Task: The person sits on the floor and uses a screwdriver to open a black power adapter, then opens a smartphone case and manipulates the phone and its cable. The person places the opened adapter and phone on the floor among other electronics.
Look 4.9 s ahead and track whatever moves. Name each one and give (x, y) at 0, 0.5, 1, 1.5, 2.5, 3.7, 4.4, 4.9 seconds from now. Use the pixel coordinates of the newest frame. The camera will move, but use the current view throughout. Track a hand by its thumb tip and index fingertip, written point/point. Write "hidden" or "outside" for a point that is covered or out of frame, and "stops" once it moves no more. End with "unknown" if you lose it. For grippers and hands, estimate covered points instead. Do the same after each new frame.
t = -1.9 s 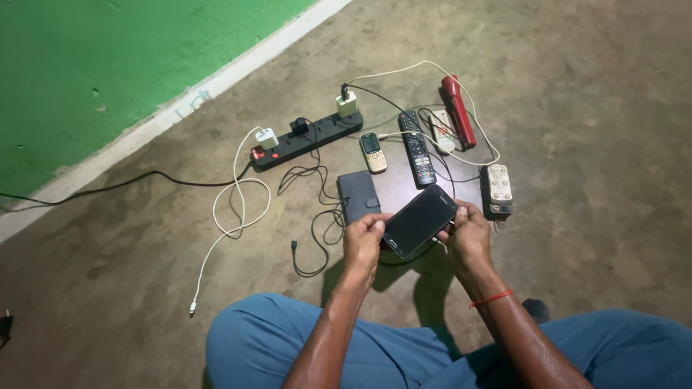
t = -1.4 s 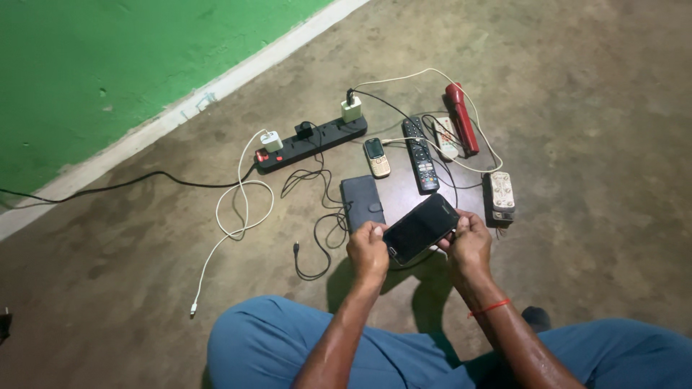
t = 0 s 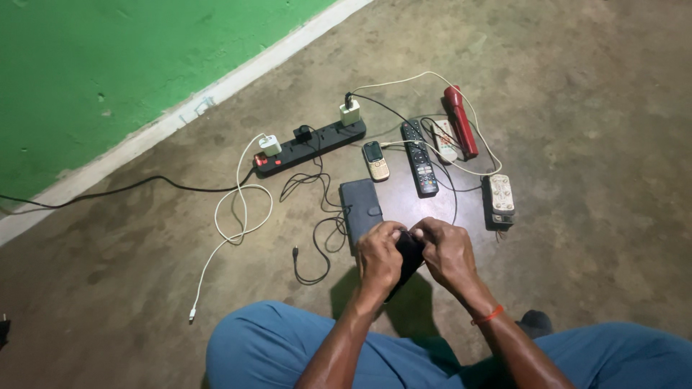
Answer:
black smartphone: (404, 259) (405, 265) (405, 266) (405, 271) (402, 278) (398, 279) (390, 274) (392, 271)
black phone back case: (407, 260) (407, 266) (407, 267) (407, 272) (405, 279) (400, 281) (393, 277) (394, 272)
left hand: (391, 230)/(402, 227) (395, 232)/(400, 222) (398, 236)/(401, 226) (399, 238)/(403, 228) (406, 248)/(407, 231) (402, 251)/(409, 242) (389, 241)/(397, 233) (385, 235)/(398, 229)
right hand: (421, 229)/(414, 232) (416, 239)/(417, 237) (414, 246)/(413, 238) (414, 255)/(409, 239) (417, 257)/(413, 241) (426, 262)/(414, 244) (423, 258)/(405, 255) (420, 241)/(402, 236)

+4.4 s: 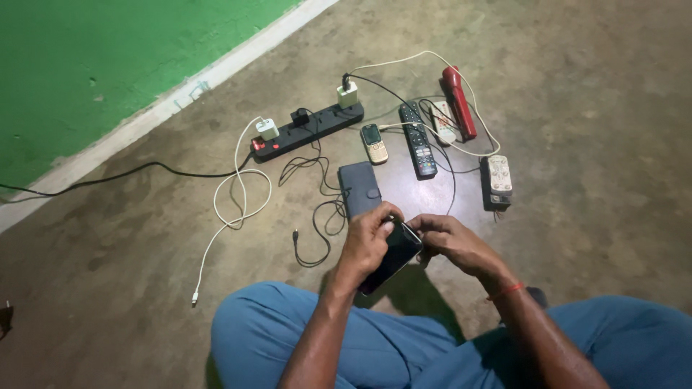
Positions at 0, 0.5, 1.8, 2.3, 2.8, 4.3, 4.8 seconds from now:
black smartphone: (390, 257) (392, 254) (387, 236) (380, 231) (380, 234) (345, 210) (347, 211)
black phone back case: (394, 259) (395, 255) (398, 239) (392, 234) (394, 239) (401, 234) (421, 228)
left hand: (389, 225)/(397, 216) (385, 219)/(397, 212) (400, 219)/(380, 194) (389, 211)/(368, 194) (394, 214)/(372, 196) (311, 196)/(303, 189) (315, 195)/(310, 189)
right hand: (423, 240)/(405, 238) (419, 224)/(402, 219) (408, 230)/(407, 197) (405, 254)/(399, 207) (396, 260)/(380, 238) (414, 252)/(404, 228) (428, 237)/(439, 218)

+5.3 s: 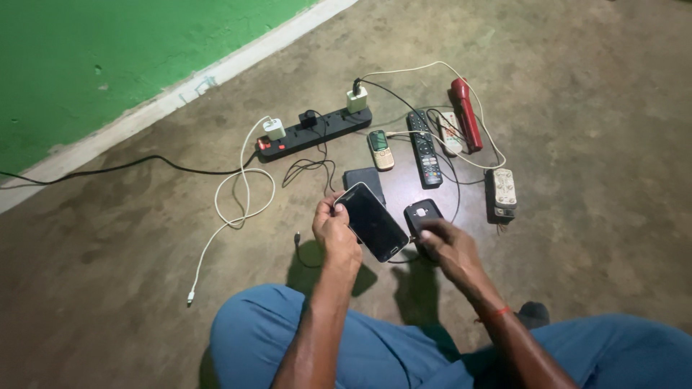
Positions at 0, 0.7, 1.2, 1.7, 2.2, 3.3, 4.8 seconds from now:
black smartphone: (371, 221) (378, 227) (318, 202) (392, 228) (395, 224) (384, 213) (396, 216)
small amber-handled screwdriver: (417, 237) (417, 237) (417, 237) (415, 242) (448, 216) (459, 217) (473, 198)
left hand: (341, 204)/(341, 196) (386, 220)/(356, 192) (315, 199)/(281, 187) (392, 218)/(386, 192) (363, 195)/(400, 178) (375, 200)/(356, 184) (417, 220)/(374, 189)
right hand: (425, 235)/(422, 225) (402, 249)/(394, 231) (436, 247)/(425, 225) (424, 251)/(422, 235) (449, 217)/(444, 211) (434, 226)/(434, 215) (442, 211)/(436, 200)

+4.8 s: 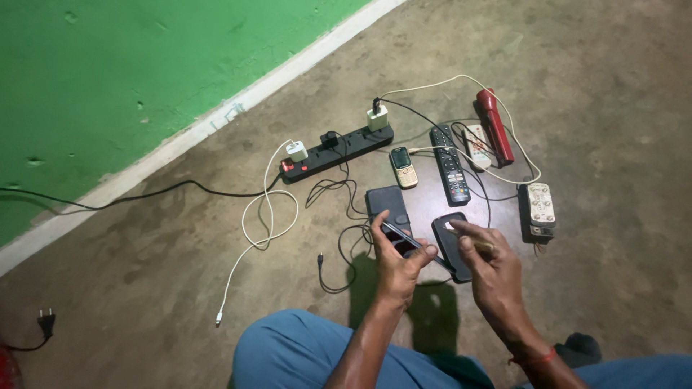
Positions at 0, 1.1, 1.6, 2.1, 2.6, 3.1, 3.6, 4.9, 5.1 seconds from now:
small amber-handled screwdriver: (474, 241) (434, 250) (435, 246) (434, 249) (432, 250) (429, 251) (427, 253) stops
left hand: (434, 248)/(389, 214) (438, 250)/(396, 214) (434, 249)/(389, 212) (435, 248)/(389, 212) (435, 246)/(388, 212) (427, 246)/(386, 210) (420, 253)/(391, 210) stops
right hand: (461, 239)/(455, 226) (449, 257)/(447, 247) (460, 257)/(444, 240) (465, 262)/(443, 245) (452, 258)/(443, 244) (440, 261)/(433, 246) (439, 266)/(428, 251) (442, 260)/(433, 253) (435, 265)/(430, 253)

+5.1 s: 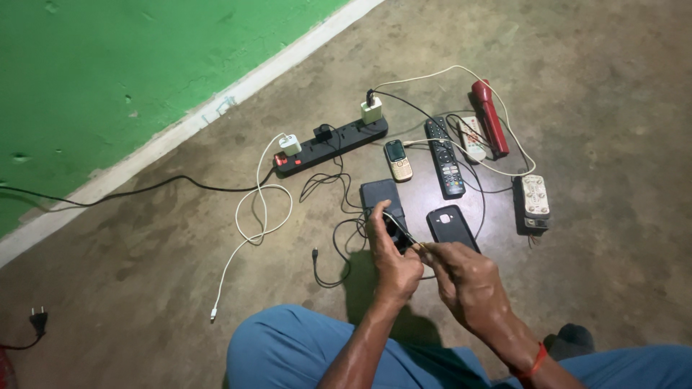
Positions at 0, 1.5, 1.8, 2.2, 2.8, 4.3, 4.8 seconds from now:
black smartphone: (409, 239) (408, 239) (400, 236) (398, 236) (396, 232) (433, 241) (441, 242)
small amber-handled screwdriver: (423, 249) (451, 246) (450, 246) (452, 245) (449, 249) (459, 240) (461, 239)
left hand: (415, 246)/(387, 201) (416, 236)/(386, 203) (389, 223)/(376, 212) (375, 221)/(394, 220) (371, 216)/(387, 213) (430, 262)/(425, 209) (439, 250)/(440, 214)
right hand: (432, 258)/(427, 245) (459, 245)/(453, 243) (463, 245)/(456, 246) (464, 244)/(455, 243) (459, 249)/(449, 245) (452, 245)/(444, 230) (444, 255)/(444, 224)

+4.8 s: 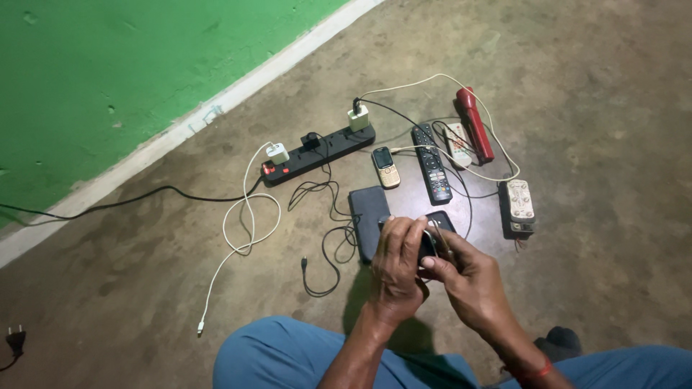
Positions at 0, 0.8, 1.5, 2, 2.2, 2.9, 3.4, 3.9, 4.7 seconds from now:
black smartphone: (425, 246) (397, 233) (397, 236) (400, 238) (401, 239) (381, 233) stops
small amber-handled screwdriver: (444, 242) (451, 244) (441, 244) (440, 246) (439, 247) (445, 247) (437, 252) (425, 247) (424, 248)
left hand: (424, 254)/(422, 218) (398, 238)/(365, 204) (398, 243)/(358, 200) (409, 248)/(364, 199) (410, 246)/(369, 201) (383, 231)/(347, 204) (367, 227)/(352, 215) (361, 226)/(369, 225) (367, 226)/(366, 220)
right hand: (429, 258)/(428, 228) (427, 262)/(421, 242) (423, 266)/(419, 241) (422, 266)/(421, 242) (424, 269)/(422, 244) (437, 254)/(434, 232) (436, 260)/(434, 241) (435, 265)/(420, 239) (434, 265)/(418, 240)

